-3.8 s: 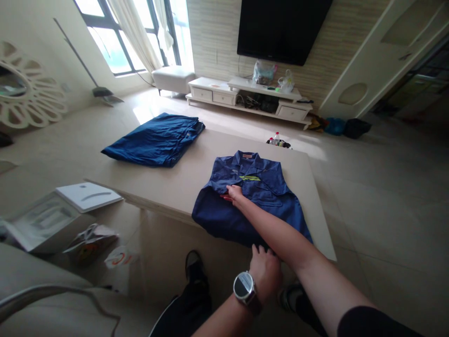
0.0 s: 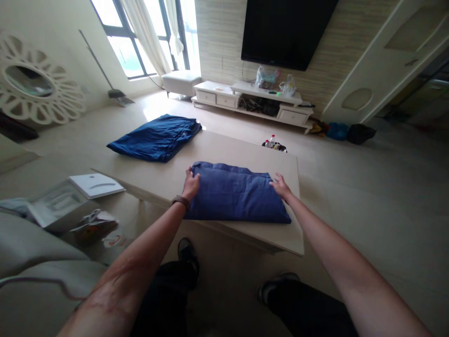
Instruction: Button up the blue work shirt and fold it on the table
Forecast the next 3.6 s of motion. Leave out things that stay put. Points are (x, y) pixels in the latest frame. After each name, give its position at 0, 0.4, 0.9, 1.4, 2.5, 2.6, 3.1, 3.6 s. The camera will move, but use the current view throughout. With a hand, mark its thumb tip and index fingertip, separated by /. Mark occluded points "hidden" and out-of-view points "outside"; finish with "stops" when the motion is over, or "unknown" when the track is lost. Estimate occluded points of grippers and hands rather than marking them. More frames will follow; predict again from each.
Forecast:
navy blue work shirt: (237, 194) (234, 197) (243, 196) (280, 180) (277, 175) stops
left hand: (200, 174)/(196, 165) (210, 196)/(210, 186) (242, 251)/(249, 243) (232, 242)/(238, 240) (224, 245)/(227, 243) (225, 246)/(227, 244) (229, 250)/(232, 249) (248, 258)/(250, 257)
right hand: (271, 183)/(271, 176) (262, 214)/(261, 204) (258, 219)/(255, 208) (261, 195)/(266, 188) (226, 185)/(226, 179) (218, 189)/(217, 183) (279, 231)/(273, 222) (268, 226)/(267, 215)

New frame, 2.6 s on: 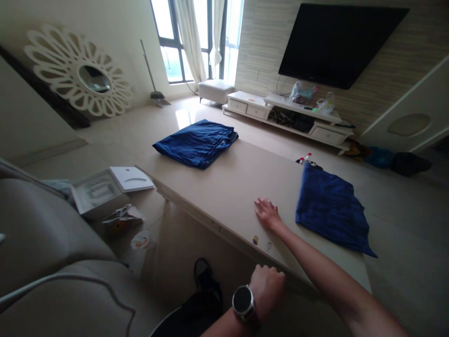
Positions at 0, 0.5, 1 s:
left hand: (281, 293)/(281, 289) (289, 302)/(289, 300) (317, 323)/(316, 318)
right hand: (258, 208)/(256, 201) (341, 283)/(329, 266) (321, 269)/(317, 253)

